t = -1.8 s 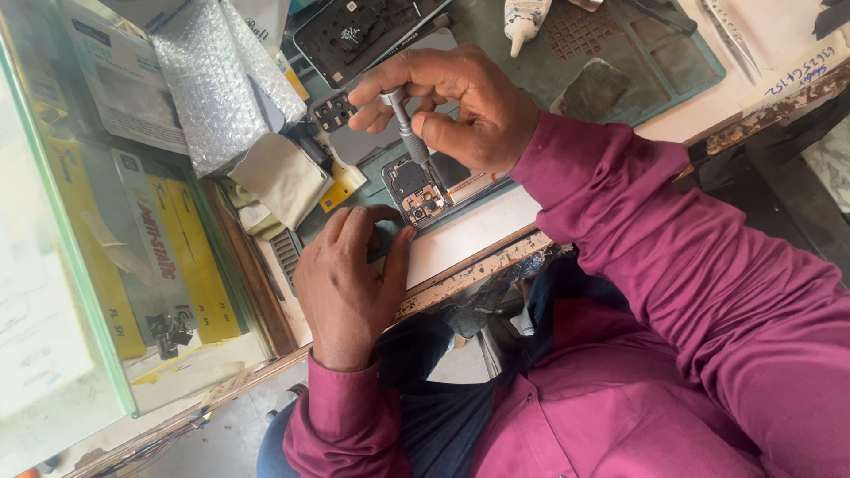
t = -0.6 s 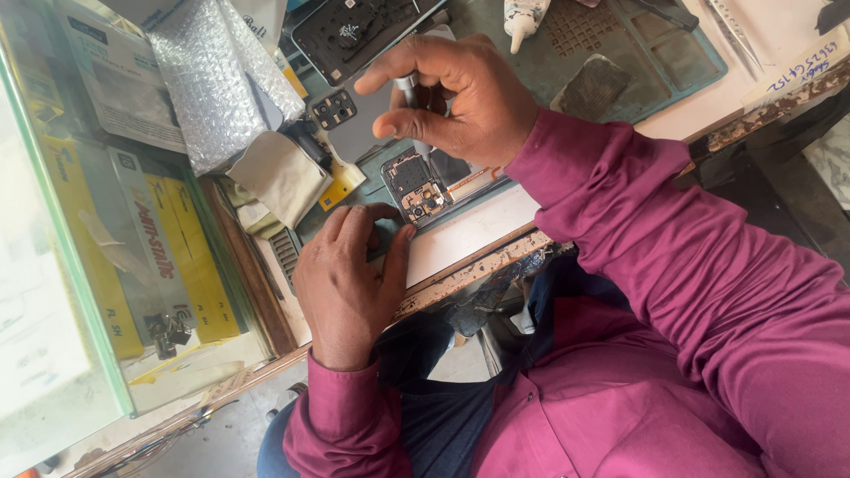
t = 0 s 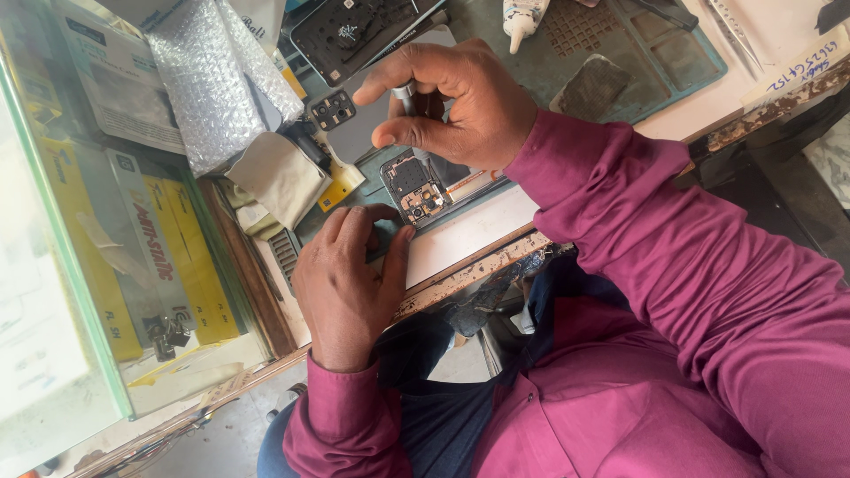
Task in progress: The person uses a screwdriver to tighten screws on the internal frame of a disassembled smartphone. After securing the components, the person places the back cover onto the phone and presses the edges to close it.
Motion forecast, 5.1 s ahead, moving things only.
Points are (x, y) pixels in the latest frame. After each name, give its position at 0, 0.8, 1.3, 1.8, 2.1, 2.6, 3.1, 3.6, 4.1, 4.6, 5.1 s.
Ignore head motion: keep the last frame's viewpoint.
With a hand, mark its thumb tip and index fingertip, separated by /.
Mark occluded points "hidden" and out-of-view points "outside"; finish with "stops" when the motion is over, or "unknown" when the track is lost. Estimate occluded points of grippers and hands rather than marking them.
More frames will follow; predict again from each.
grey precision screwdriver: (420, 147) (418, 152) (419, 149) (419, 150) (419, 150) (417, 152) (412, 135) (427, 125) (412, 131) (402, 140) (415, 130)
right hand: (376, 142)/(373, 104) (382, 145)/(368, 111) (381, 135)/(373, 109) (382, 143)/(371, 108) (382, 139)/(371, 108) (397, 141)/(360, 120) (390, 165)/(366, 107) (381, 155)/(376, 109) (378, 152)/(347, 102) (375, 167)/(339, 94) (375, 153)/(361, 95)

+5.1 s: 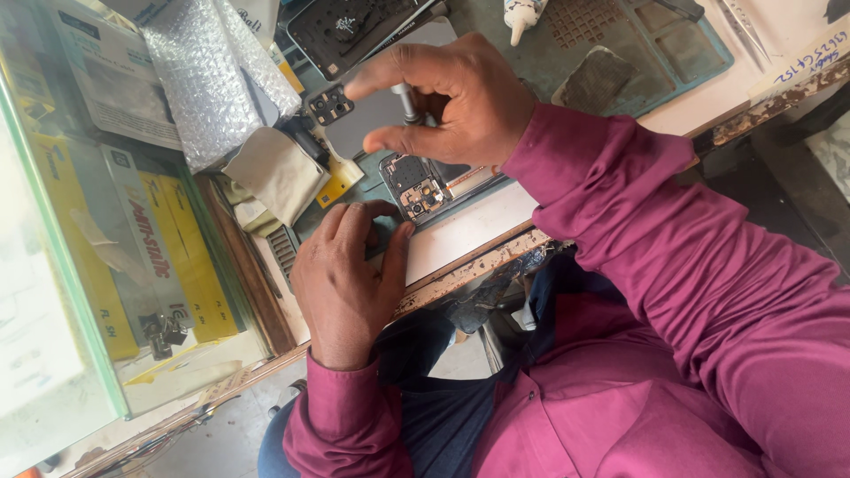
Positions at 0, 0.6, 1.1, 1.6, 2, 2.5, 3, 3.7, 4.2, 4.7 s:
grey precision screwdriver: (414, 125) (391, 140) (403, 134) (405, 129) (402, 131) (408, 126) (410, 137) (401, 132) stops
right hand: (374, 148)/(360, 89) (375, 179)/(332, 98) (378, 148)/(353, 103) (372, 175)/(360, 97) (374, 159)/(351, 103) (370, 161)/(362, 86) (395, 128)/(362, 96) (399, 125)/(355, 94) (382, 148)/(341, 115) (370, 159)/(335, 87)

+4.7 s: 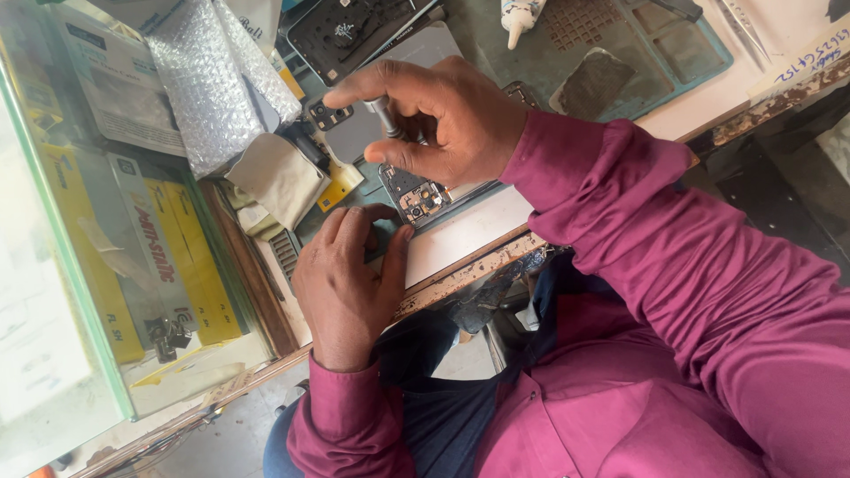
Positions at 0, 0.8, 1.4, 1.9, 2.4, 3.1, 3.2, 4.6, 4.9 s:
grey precision screwdriver: (397, 135) (388, 164) (380, 173) stops
right hand: (370, 162)/(334, 92) (372, 206)/(349, 138) (369, 209)/(323, 156) (364, 216)/(304, 142) (370, 185)/(315, 129) (370, 196)/(315, 149) (373, 198)/(317, 161) (369, 190)/(310, 152) (371, 189)/(313, 149)

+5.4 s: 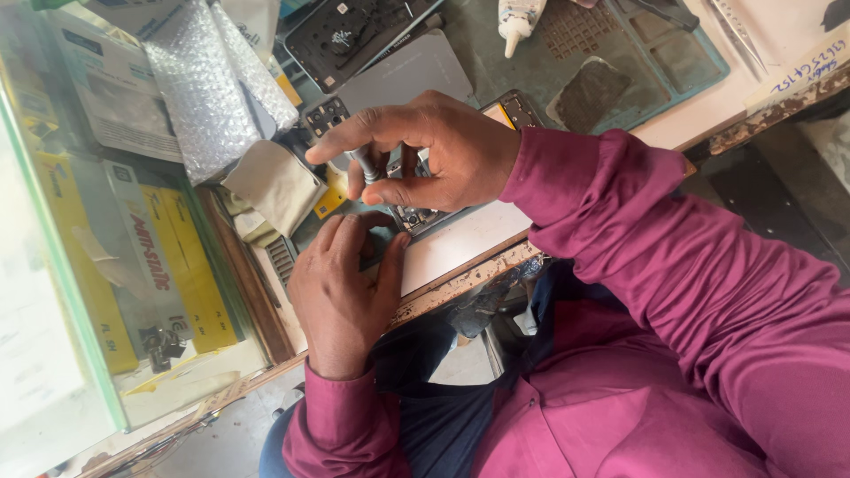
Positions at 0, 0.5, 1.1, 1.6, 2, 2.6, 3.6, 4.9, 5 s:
right hand: (368, 200)/(314, 158) (372, 209)/(322, 166) (375, 208)/(315, 160) (387, 179)/(325, 156) (389, 175)/(325, 157) (385, 175)/(325, 157) (372, 194)/(321, 160) (373, 193)/(324, 149) (372, 211)/(321, 149)

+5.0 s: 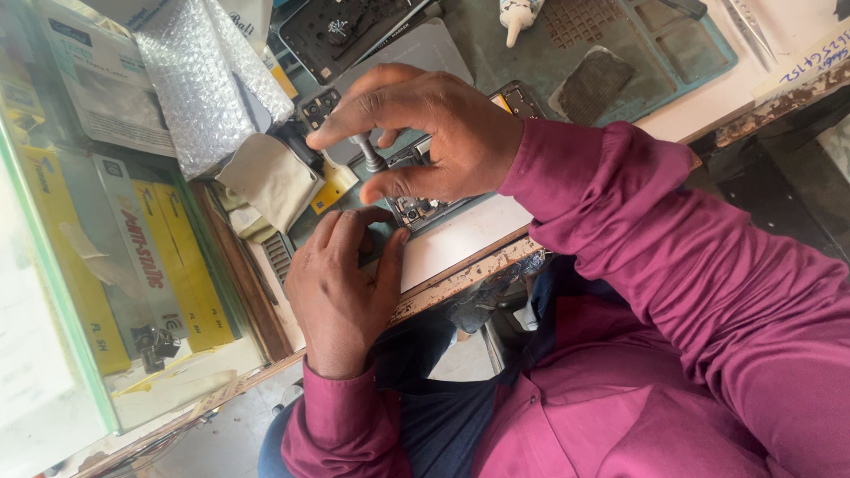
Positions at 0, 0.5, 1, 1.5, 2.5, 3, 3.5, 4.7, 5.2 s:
grey precision screwdriver: (376, 163) (373, 164) (377, 164) (371, 121) (374, 123) (366, 130) (367, 123) stops
right hand: (370, 205)/(316, 142) (370, 176)/(320, 140) (369, 201)/(319, 145) (358, 151)/(328, 74) (355, 152)/(319, 86) (360, 156)/(321, 94) (380, 131)/(318, 81) (388, 133)/(319, 74) (362, 154)/(315, 71)

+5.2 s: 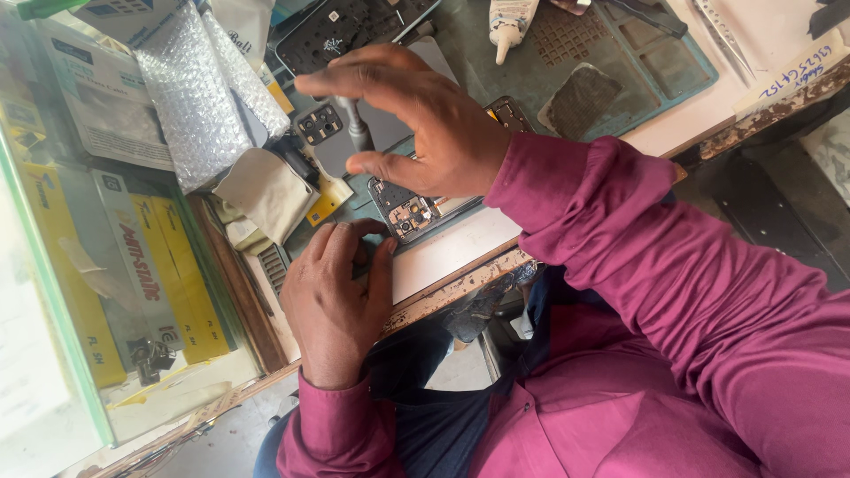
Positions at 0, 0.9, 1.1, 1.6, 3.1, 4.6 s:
grey precision screwdriver: (360, 133) (363, 131) (362, 131) (365, 127) (386, 100) (383, 109)
right hand: (357, 166)/(311, 86) (355, 163)/(317, 82) (367, 141)/(318, 81) (364, 137)/(321, 74) (372, 110)/(345, 54) (403, 103)/(326, 54)

